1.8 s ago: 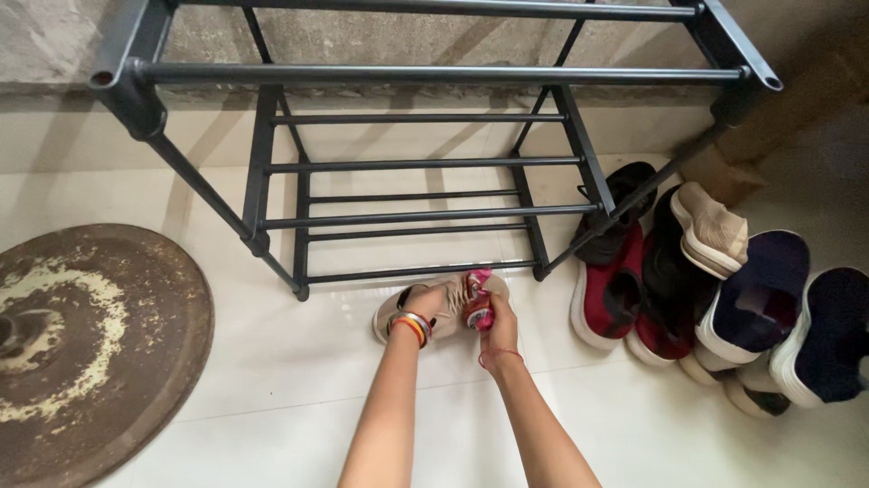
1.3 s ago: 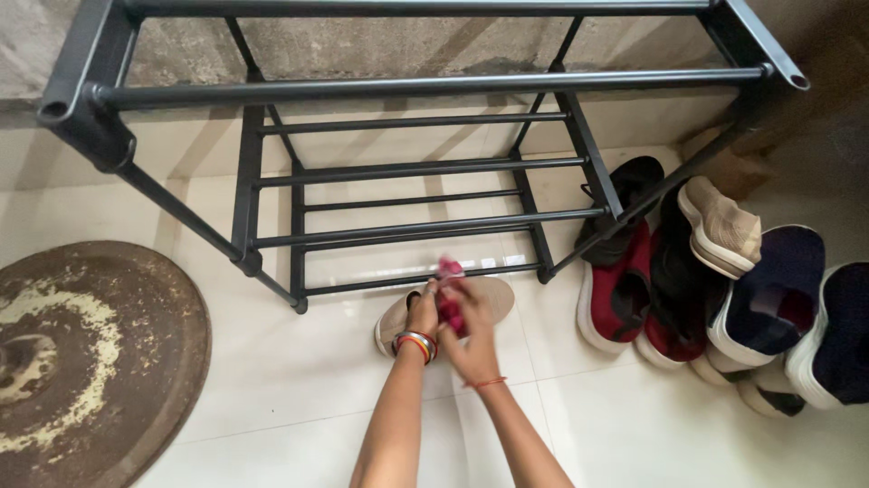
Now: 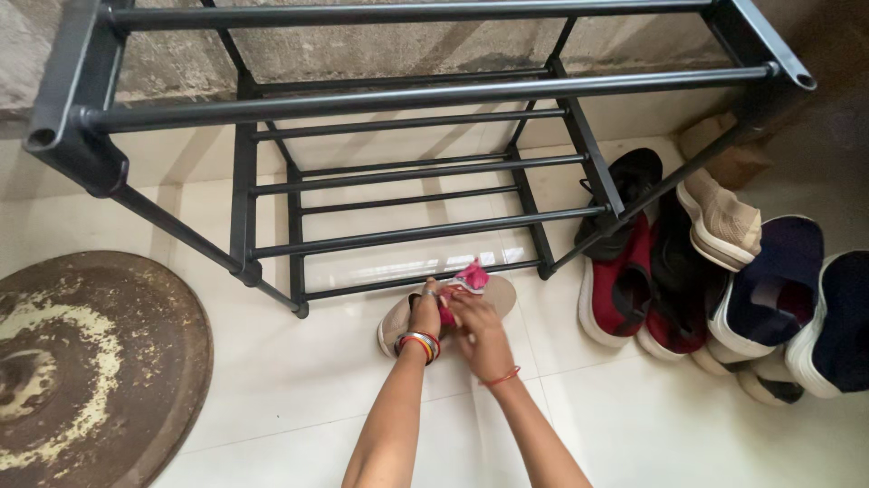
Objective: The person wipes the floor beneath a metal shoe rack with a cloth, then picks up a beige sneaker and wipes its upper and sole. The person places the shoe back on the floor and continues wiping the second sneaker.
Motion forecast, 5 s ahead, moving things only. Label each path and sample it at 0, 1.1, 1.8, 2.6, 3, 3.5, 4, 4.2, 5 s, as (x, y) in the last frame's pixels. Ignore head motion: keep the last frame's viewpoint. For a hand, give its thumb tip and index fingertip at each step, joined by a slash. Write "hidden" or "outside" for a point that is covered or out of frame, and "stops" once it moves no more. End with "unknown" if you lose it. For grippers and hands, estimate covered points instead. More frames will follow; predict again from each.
pink patterned cloth: (462, 287) (460, 335) (458, 347) (457, 322) (474, 308) (488, 286) (504, 278) (485, 279) (442, 311)
left hand: (430, 278)/(441, 296) (435, 276)/(434, 297) (434, 277)/(430, 298) (437, 277)/(433, 299) (438, 275)/(434, 299) (437, 273)/(430, 298) (425, 272)/(422, 291) (424, 271)/(425, 289) (420, 271)/(440, 286)
right hand: (463, 328)/(451, 304) (445, 363)/(452, 337) (445, 363)/(460, 345) (460, 342)/(449, 322) (457, 332)/(462, 311) (490, 299)/(489, 278) (514, 293)/(518, 267) (481, 296)/(496, 274) (454, 339)/(439, 318)

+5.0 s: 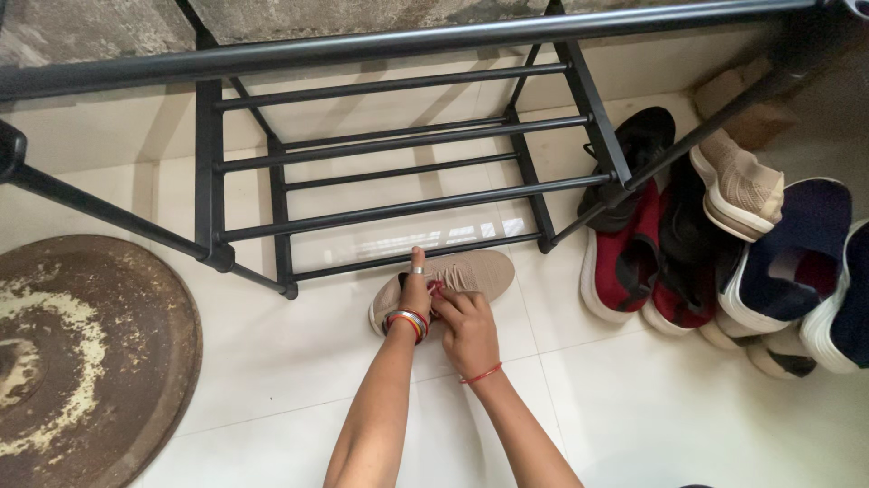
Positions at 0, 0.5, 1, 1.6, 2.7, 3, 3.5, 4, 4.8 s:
pink patterned cloth: (437, 291) (468, 268) (444, 308) (476, 287) (442, 290) (511, 253) (473, 277) (471, 280) (512, 266)
left hand: (416, 248)/(438, 263) (422, 247)/(425, 262) (427, 248)/(435, 274) (427, 247)/(427, 267) (425, 246)/(443, 276) (428, 247)/(426, 272) (434, 250)/(437, 281) (448, 258)/(445, 271) (459, 270)/(452, 310)
right hand: (450, 320)/(434, 299) (494, 276)/(481, 271) (457, 311)/(444, 306) (495, 306)/(483, 288) (454, 315)/(445, 292) (514, 272)/(520, 251) (464, 304)/(476, 279) (464, 305)/(468, 281) (502, 283)/(513, 268)

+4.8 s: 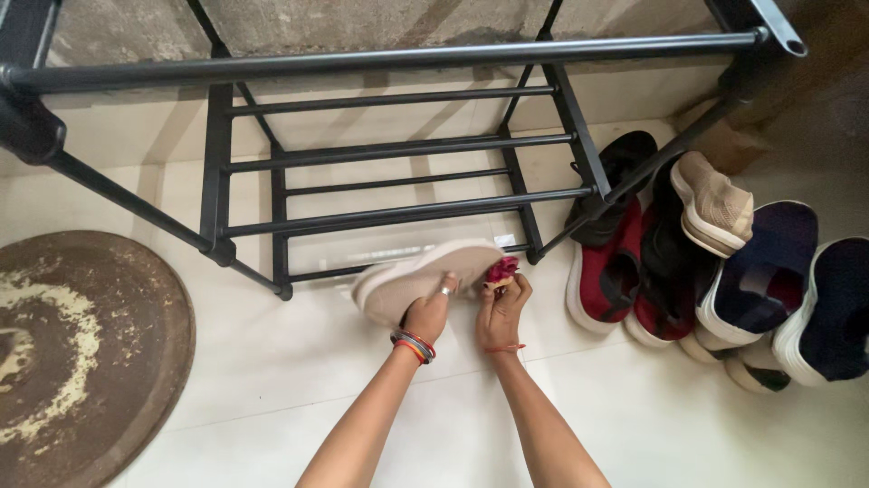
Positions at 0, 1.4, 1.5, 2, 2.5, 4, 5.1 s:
beige sneaker: (425, 281) (423, 294) (419, 297) (418, 298) (431, 295) (421, 298) (420, 304)
pink patterned cloth: (501, 272) (485, 281) (455, 284) (465, 246) (361, 284) (499, 257) (402, 276)
left hand: (450, 276)/(443, 315) (448, 306)/(440, 302) (450, 313)/(441, 300) (451, 312)/(436, 296) (449, 317)/(436, 295) (452, 309)/(439, 302) (445, 327)/(448, 302)
right hand: (491, 289)/(502, 274) (482, 288)/(495, 273) (449, 294)/(456, 273) (463, 270)/(452, 246) (367, 310)/(354, 301) (498, 267)/(500, 253) (417, 296)/(403, 289)

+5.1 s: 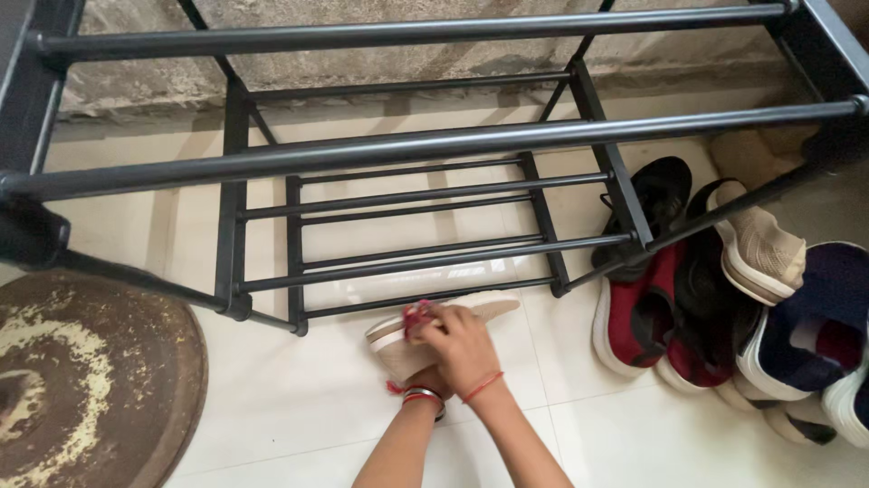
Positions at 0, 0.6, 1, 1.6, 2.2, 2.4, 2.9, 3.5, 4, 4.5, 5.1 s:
pink patterned cloth: (418, 320) (525, 294) (499, 293) (360, 349) (450, 308) (492, 297) (527, 289) (409, 319) (354, 360) (414, 321) (524, 293)
left hand: (460, 358)/(464, 332) (467, 346)/(457, 339) (467, 350)/(453, 343) (471, 349)/(436, 321) (465, 356)/(456, 331) (470, 352)/(460, 336) (471, 348)/(459, 337) (473, 348)/(455, 324) (473, 348)/(459, 333) (470, 356)/(458, 331) (470, 348)/(456, 339)
right hand: (435, 341)/(419, 335) (524, 302)/(527, 288) (504, 311)/(504, 299) (383, 379)/(360, 369) (469, 326)/(449, 309) (505, 307)/(495, 289) (526, 305)/(530, 288) (415, 346)/(404, 325) (368, 377)/(356, 369) (438, 335)/(421, 320) (525, 311)/(528, 295)

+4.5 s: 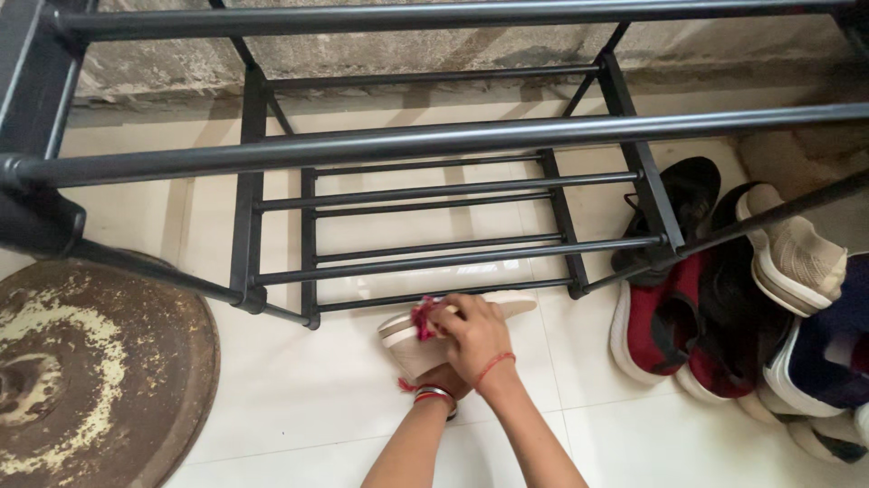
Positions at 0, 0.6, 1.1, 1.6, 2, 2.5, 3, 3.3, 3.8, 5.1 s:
pink patterned cloth: (428, 317) (539, 293) (526, 292) (384, 331) (391, 331) (399, 331) (526, 295) (543, 300) (402, 315) (523, 296)
right hand: (451, 332)/(434, 317) (539, 311)/(543, 295) (526, 311)/(533, 298) (406, 359)/(390, 346) (362, 368)/(362, 353) (420, 342)/(413, 339) (540, 317)/(538, 295) (535, 315)/(545, 299) (412, 348)/(398, 338) (536, 316)/(537, 294)

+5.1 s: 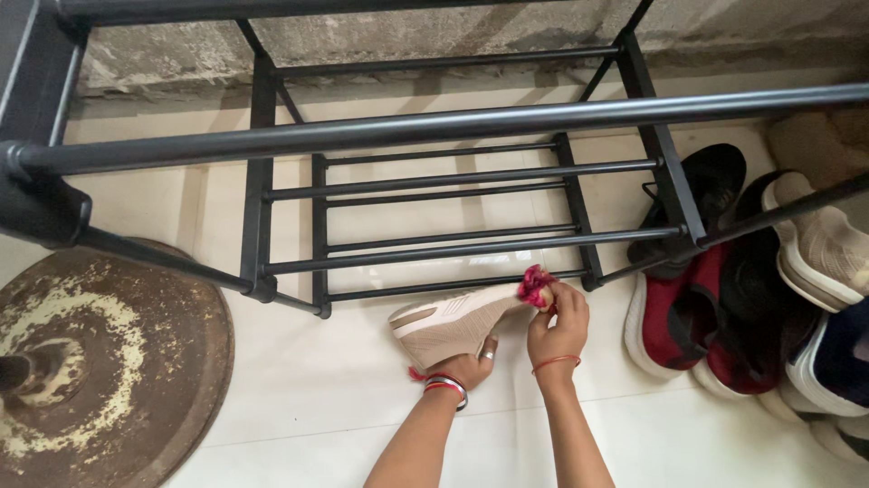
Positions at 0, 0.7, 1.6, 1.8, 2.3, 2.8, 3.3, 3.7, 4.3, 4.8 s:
pink patterned cloth: (536, 287) (441, 340) (470, 318) (409, 339) (458, 343) (477, 318) (407, 334) (524, 290) (427, 338) (536, 310)
left hand: (494, 338)/(484, 330) (492, 345)/(482, 327) (497, 349)/(480, 334) (496, 348)/(465, 326) (503, 347)/(481, 325) (500, 347)/(479, 323) (499, 347)/(469, 315) (498, 346)/(483, 335) (484, 356)/(479, 330) (492, 334)/(488, 327)
right hand: (550, 307)/(550, 285) (455, 367)/(443, 351) (484, 344)/(472, 325) (423, 363)/(407, 347) (478, 363)/(464, 349) (484, 344)/(477, 326) (418, 366)/(404, 352) (541, 314)/(534, 289) (439, 365)/(426, 351) (538, 334)/(537, 307)

